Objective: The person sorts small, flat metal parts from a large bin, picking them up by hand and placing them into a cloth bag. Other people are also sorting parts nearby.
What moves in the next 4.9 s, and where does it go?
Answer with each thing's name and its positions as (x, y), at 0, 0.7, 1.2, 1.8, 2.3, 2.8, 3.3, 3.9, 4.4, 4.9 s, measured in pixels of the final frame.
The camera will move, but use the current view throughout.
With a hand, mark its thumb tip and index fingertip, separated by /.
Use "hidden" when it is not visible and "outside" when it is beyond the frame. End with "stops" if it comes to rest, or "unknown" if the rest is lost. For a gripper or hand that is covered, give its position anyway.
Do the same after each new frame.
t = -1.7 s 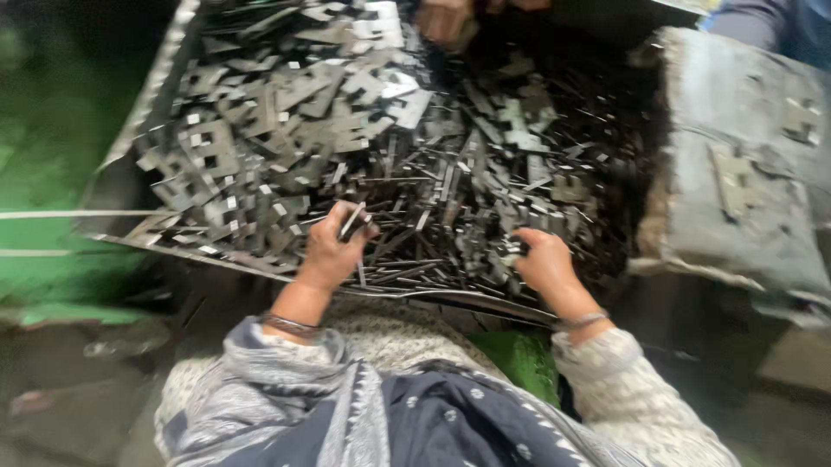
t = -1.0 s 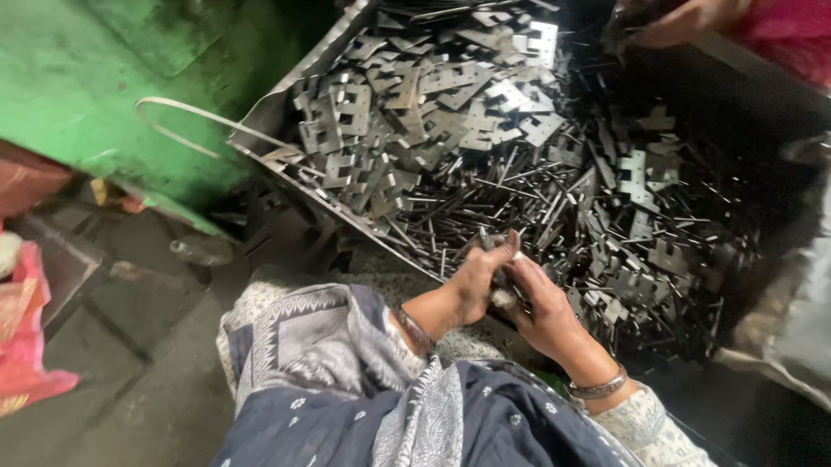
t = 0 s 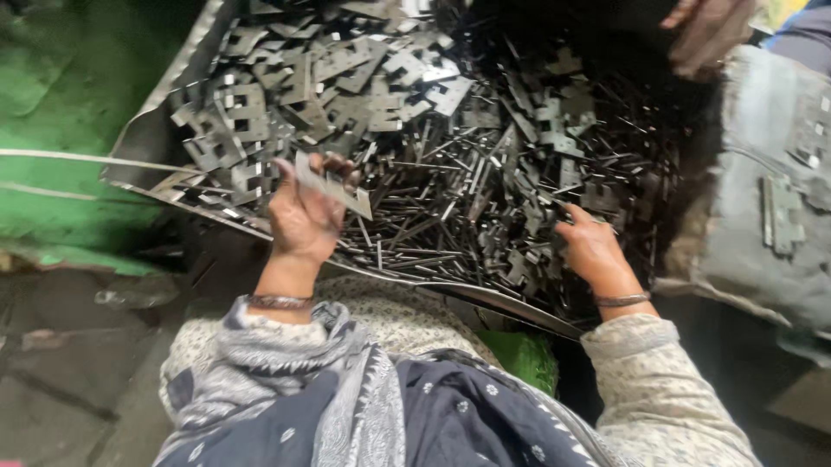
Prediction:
notched steel hinge leaf: (332, 185) (408, 200) (435, 228) (581, 220) (771, 209) (771, 209) hidden hidden hidden hidden
notched steel hinge leaf: hidden (582, 208) (434, 241) (614, 226) (781, 212) (781, 212) hidden hidden hidden hidden
notched steel hinge leaf: hidden hidden hidden hidden (337, 168) (390, 170) (344, 172) (393, 259) (408, 228) (826, 163)
notched steel hinge leaf: hidden hidden hidden hidden hidden (554, 228) (499, 215) (516, 212) (413, 248) (826, 163)
left hand: (305, 164)/(325, 165) (388, 200)/(397, 185) (457, 236)/(462, 237) (332, 183)/(332, 183) (318, 163)/(320, 152) (406, 180)/(388, 165) (362, 166)/(367, 166) (414, 242)/(431, 223) (419, 208)/(440, 214) (356, 215)/(329, 191)
right hand: (571, 242)/(552, 222) (583, 206)/(585, 167) (457, 278)/(429, 252) (770, 198)/(785, 172) (557, 265)/(538, 229) (562, 240)/(551, 210) (524, 217)/(510, 187) (513, 199)/(516, 181) (426, 261)/(407, 228) (804, 187)/(826, 167)

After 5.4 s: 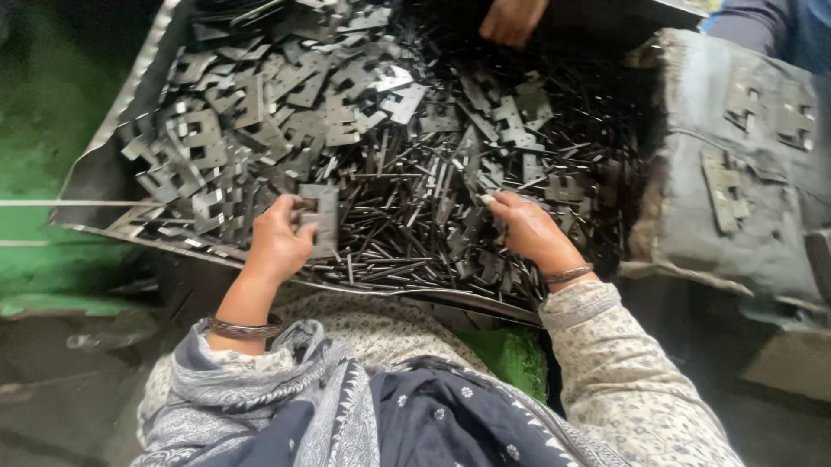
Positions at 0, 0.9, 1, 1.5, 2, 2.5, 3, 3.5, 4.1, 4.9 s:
notched steel hinge leaf: (318, 219) (315, 193) (274, 213) (377, 254) (649, 119) (742, 175) hidden hidden hidden hidden
notched steel hinge leaf: hidden (472, 256) (472, 252) (385, 262) (652, 122) (751, 179) hidden hidden hidden hidden
notched steel hinge leaf: hidden hidden hidden hidden hidden (245, 183) (387, 241) stops
notched steel hinge leaf: hidden hidden hidden hidden hidden hidden hidden (311, 172) (403, 170) (307, 154)
notched steel hinge leaf: hidden hidden hidden hidden hidden hidden hidden (524, 199) (519, 216) (542, 198)
left hand: (318, 227)/(308, 203) (321, 187)/(330, 181) (278, 185)/(285, 181) (374, 235)/(399, 227) (266, 218)/(221, 194) (248, 203)/(227, 182) (365, 248)/(349, 228) (287, 171)/(286, 146) (384, 170)/(382, 174) (331, 149)/(333, 148)
right hand: (506, 227)/(479, 194) (473, 273)/(465, 237) (484, 263)/(467, 236) (413, 261)/(392, 224) (661, 147)/(673, 106) (656, 176)/(667, 149) (537, 204)/(523, 193) (539, 203)/(535, 179) (522, 221)/(519, 200) (548, 182)/(542, 172)

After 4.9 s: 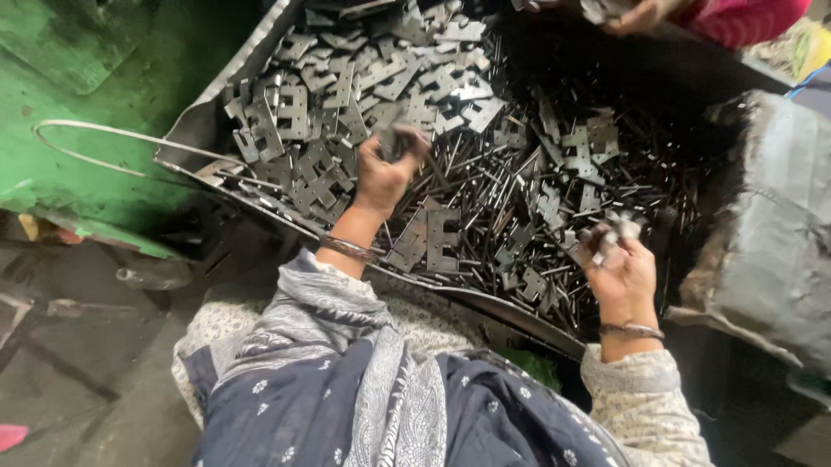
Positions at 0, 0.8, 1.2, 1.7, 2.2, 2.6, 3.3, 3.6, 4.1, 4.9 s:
notched steel hinge leaf: (393, 145) (697, 203) (785, 265) (785, 265) hidden hidden hidden hidden hidden hidden
notched steel hinge leaf: (605, 241) (696, 209) (792, 269) (792, 269) hidden hidden hidden hidden hidden hidden
notched steel hinge leaf: hidden hidden (442, 210) (391, 127) (470, 197) (419, 163) (744, 210) (765, 224) (804, 251) (804, 251)
notched steel hinge leaf: hidden hidden hidden (569, 253) (595, 252) (565, 227) (747, 214) (769, 228) (809, 253) (809, 253)
notched steel hinge leaf: hidden hidden hidden hidden hidden hidden hidden (420, 217) (357, 154) (395, 162)
left hand: (421, 147)/(423, 146) (431, 210)/(428, 188) (440, 223)/(428, 205) (368, 147)/(359, 137) (455, 191)/(459, 190) (447, 168)/(449, 172) (429, 229)/(428, 208) (426, 230)/(422, 207) (363, 177)/(361, 127) (409, 167)/(413, 158)
right hand: (620, 227)/(615, 216) (711, 233)/(706, 214) (704, 250)/(714, 231) (588, 260)/(575, 238) (621, 266)/(617, 241) (571, 259)/(578, 228) (721, 231)/(739, 209) (768, 265)/(787, 242) (573, 263)/(565, 236) (631, 223)/(645, 197)

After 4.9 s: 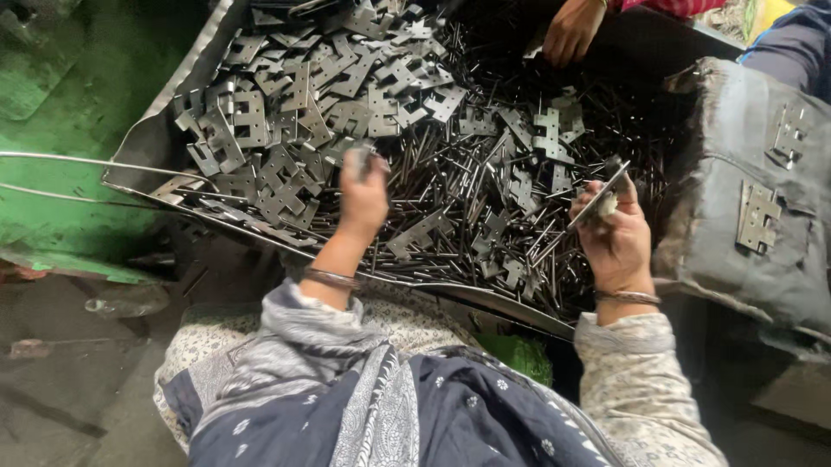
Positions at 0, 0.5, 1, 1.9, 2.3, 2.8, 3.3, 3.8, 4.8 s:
notched steel hinge leaf: (360, 162) (411, 208) (528, 215) (814, 232) (814, 232) (814, 232) (814, 232) (814, 232) hidden
notched steel hinge leaf: (600, 196) (431, 220) (564, 224) (821, 234) (821, 234) (821, 234) (821, 234) (821, 234) hidden
notched steel hinge leaf: hidden hidden (425, 224) (441, 202) (366, 177) (434, 196) (562, 188) (746, 177) (746, 177)
notched steel hinge leaf: hidden hidden hidden (519, 216) (578, 197) (449, 205) (601, 192) (751, 179) (751, 179)
left hand: (376, 165)/(379, 156) (406, 197)/(439, 191) (426, 229)/(432, 212) (433, 205)/(430, 197) (389, 166)/(397, 169) (446, 202)/(449, 196) (351, 160)/(330, 153) (397, 180)/(404, 189) (362, 151)/(365, 151)
right hand: (600, 202)/(611, 174) (430, 237)/(426, 206) outside (523, 232)/(509, 220) (593, 178)/(598, 161) (455, 237)/(441, 203) (747, 154)/(793, 123) (518, 219)/(516, 190) (529, 229)/(525, 215)

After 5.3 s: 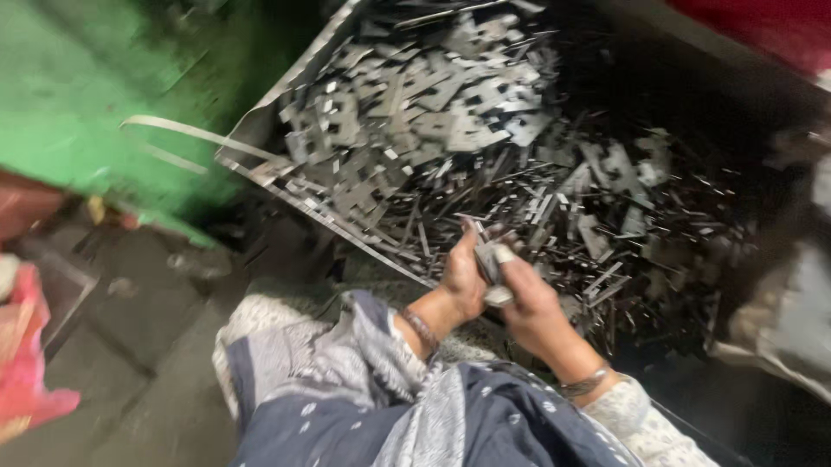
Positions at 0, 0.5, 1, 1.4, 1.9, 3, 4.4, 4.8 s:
notched steel hinge leaf: (483, 253) outside outside outside hidden hidden hidden hidden
notched steel hinge leaf: (492, 266) outside outside outside hidden hidden hidden hidden
notched steel hinge leaf: hidden hidden (413, 190) (409, 154) (509, 264) (491, 245) outside hidden
notched steel hinge leaf: hidden hidden hidden hidden hidden (498, 260) outside hidden
notched steel hinge leaf: hidden hidden hidden hidden hidden hidden (430, 229) (404, 177)
left hand: (471, 225)/(501, 236) (391, 188)/(363, 161) (402, 198)/(390, 184) (367, 132)/(379, 134) (502, 261)/(497, 262) (484, 224)/(510, 231) (413, 205)/(407, 187) (444, 202)/(454, 158)
right hand: (513, 295)/(508, 260) outside outside (622, 280)/(618, 246) (565, 306)/(559, 278) (518, 259)/(510, 221) (584, 307)/(585, 266) (593, 313)/(594, 283)

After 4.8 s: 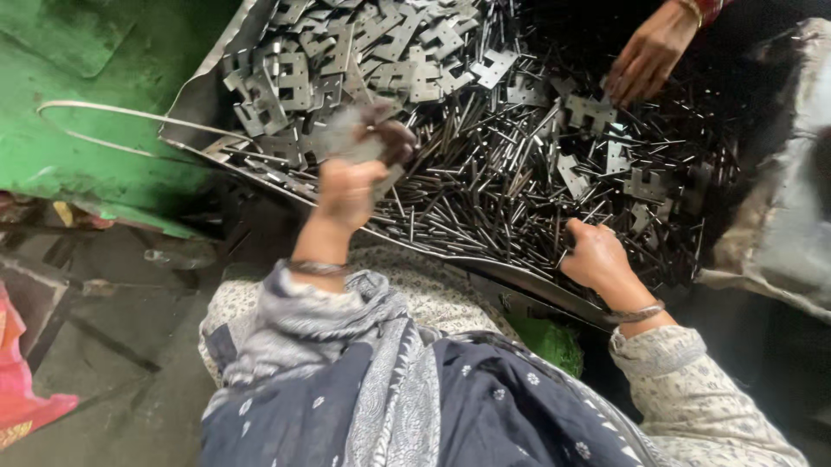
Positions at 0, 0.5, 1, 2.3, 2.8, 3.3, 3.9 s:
notched steel hinge leaf: (357, 145) (470, 225) (475, 209) outside hidden hidden hidden
notched steel hinge leaf: hidden (636, 203) (480, 225) outside hidden hidden hidden
notched steel hinge leaf: hidden hidden hidden (411, 159) (385, 166) (424, 143) (413, 158)
notched steel hinge leaf: hidden hidden hidden (643, 168) (648, 188) (576, 212) (553, 202)
left hand: (392, 168)/(395, 119) (444, 217)/(451, 214) (454, 186)/(484, 196) (410, 164)/(411, 157) (365, 157)/(364, 144) (413, 152)/(426, 128) (429, 169)/(420, 166)
right hand: (567, 262)/(567, 231) (631, 209)/(631, 175) (490, 239)/(488, 202) (636, 211)/(652, 189) (633, 219)/(640, 205) (616, 204)/(620, 193) (559, 229)/(553, 203)

